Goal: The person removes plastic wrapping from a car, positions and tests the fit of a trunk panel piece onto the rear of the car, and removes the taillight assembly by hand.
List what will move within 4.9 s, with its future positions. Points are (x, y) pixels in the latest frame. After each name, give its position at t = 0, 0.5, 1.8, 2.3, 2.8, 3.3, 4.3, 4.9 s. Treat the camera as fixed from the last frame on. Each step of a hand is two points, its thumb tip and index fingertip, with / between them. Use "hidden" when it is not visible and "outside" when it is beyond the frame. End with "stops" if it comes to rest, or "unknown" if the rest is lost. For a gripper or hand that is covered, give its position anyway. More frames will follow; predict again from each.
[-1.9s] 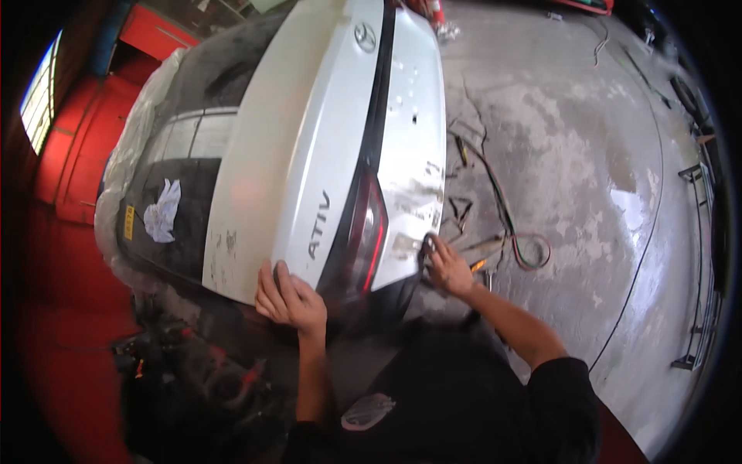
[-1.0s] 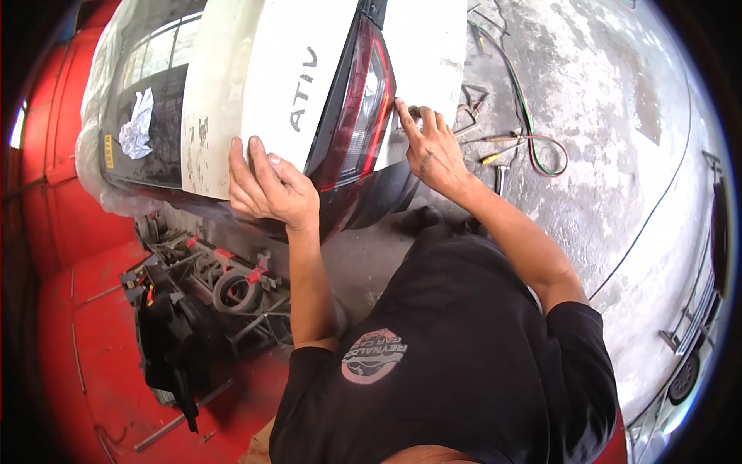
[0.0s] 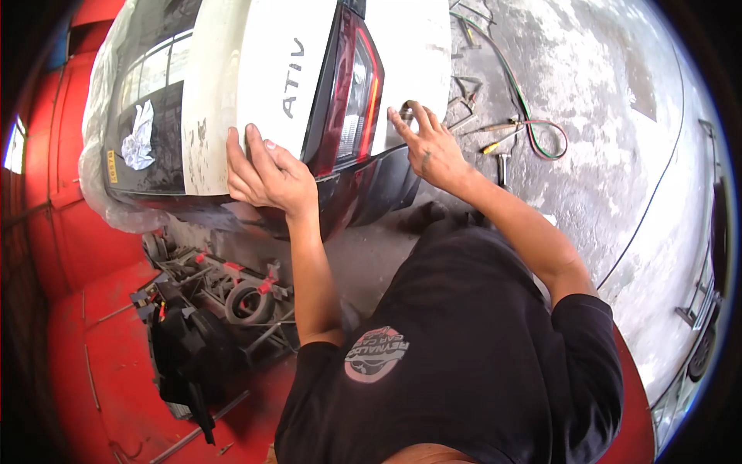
white car trunk lid: (307, 87) (309, 85) (287, 79) (155, 85) (56, 159) (35, 182) (50, 191) (50, 186)
left hand: (267, 143)/(252, 126) (269, 144)/(253, 127) (231, 147)/(212, 138) (94, 186)/(85, 177) (56, 209)/(51, 202) (43, 222)/(41, 209) (56, 213)/(43, 230) (61, 214)/(56, 217)
right hand: (417, 145)/(393, 108) (423, 159)/(402, 129) (429, 134)/(405, 103) (368, 64)/(286, 49) (152, 23)/(84, 50) unknown

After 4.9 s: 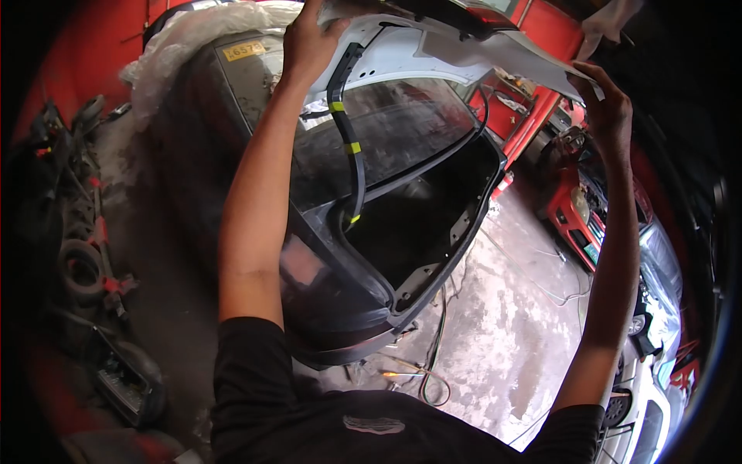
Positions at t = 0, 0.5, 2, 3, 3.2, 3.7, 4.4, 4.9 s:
white car trunk lid: (435, 44) (421, 72) hidden (411, 60) (417, 64) (417, 71) stops
left hand: (349, 16)/outside (324, 39)/(305, 24) unknown

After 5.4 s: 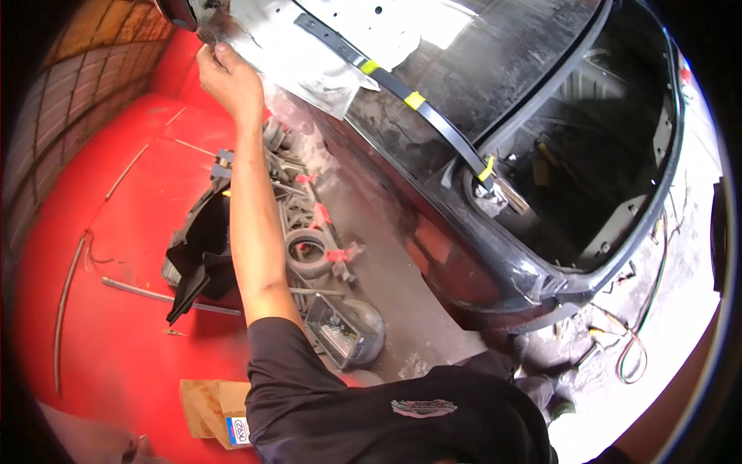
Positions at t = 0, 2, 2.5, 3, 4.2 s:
white car trunk lid: (325, 41) hidden hidden (324, 6) (331, 1)

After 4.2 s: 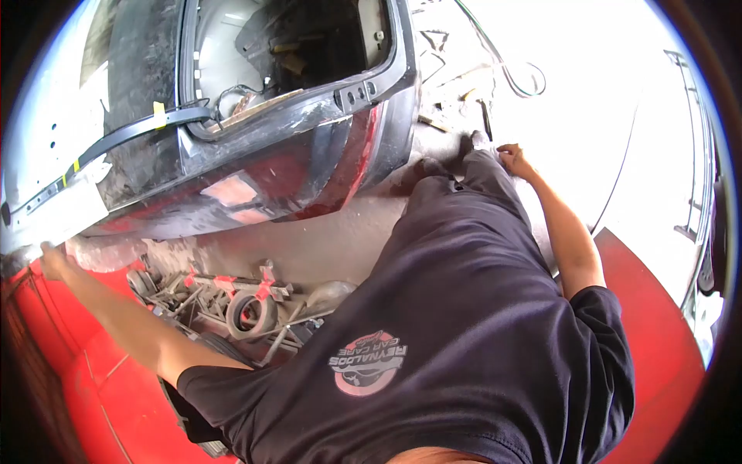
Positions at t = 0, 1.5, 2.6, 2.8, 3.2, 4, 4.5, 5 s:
left hand: (46, 241)/(48, 243) (367, 90)/(344, 86) (368, 90)/(348, 90) (372, 86)/(349, 91) (358, 79)/(354, 93) (361, 77)/(363, 84) (360, 70)/(355, 84) (353, 82)/(353, 92)
right hand: (501, 154)/(498, 148) (514, 134)/(508, 131) (472, 133)/(466, 128) (443, 131)/(428, 113) (401, 138)/(391, 106) (397, 139)/(388, 110) (397, 133)/(390, 107) (395, 138)/(390, 107)

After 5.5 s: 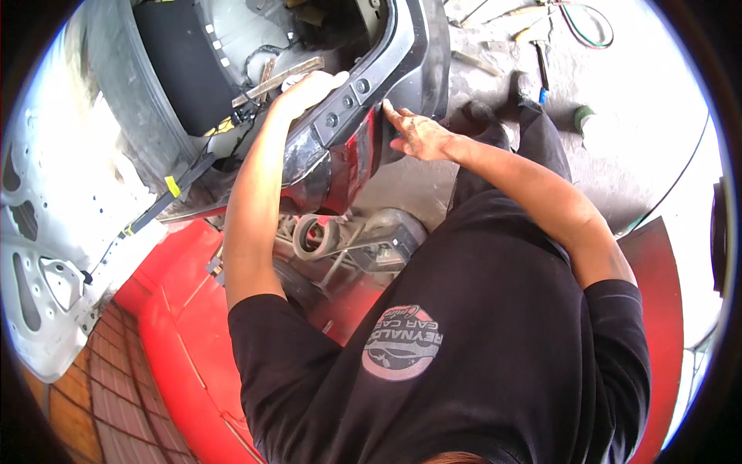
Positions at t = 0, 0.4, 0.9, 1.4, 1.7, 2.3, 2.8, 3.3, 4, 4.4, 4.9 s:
left hand: (345, 82)/(348, 95) (346, 84)/(348, 93) (347, 82)/(351, 89) (347, 81)/(352, 88) (347, 80)/(350, 88) (347, 83)/(350, 90) (347, 82)/(349, 90) (350, 80)/(349, 90) (349, 78)/(351, 85) (348, 84)/(348, 96) (357, 93)/(348, 97)
right hand: (397, 143)/(388, 104) (398, 142)/(390, 100) (394, 136)/(387, 95) (395, 135)/(386, 96) (393, 135)/(386, 96) (393, 140)/(389, 97) (397, 139)/(389, 95) (395, 148)/(385, 105) (379, 117)/(391, 118) (377, 114)/(390, 129) (378, 109)/(391, 123)

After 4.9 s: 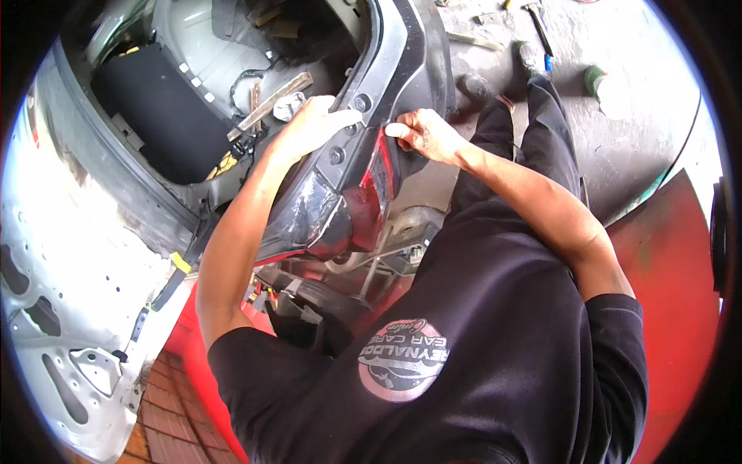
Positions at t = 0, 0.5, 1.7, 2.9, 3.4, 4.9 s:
left hand: (358, 116)/(349, 122) (354, 114)/(341, 118) (267, 246)/(243, 237) (269, 253)/(253, 242) (268, 254)/(251, 242) (264, 252)/(244, 240)
right hand: (386, 128)/(405, 140) (385, 131)/(405, 150) (374, 90)/(344, 89) (358, 110)/(344, 102) (372, 102)/(327, 95) (373, 103)/(373, 98)

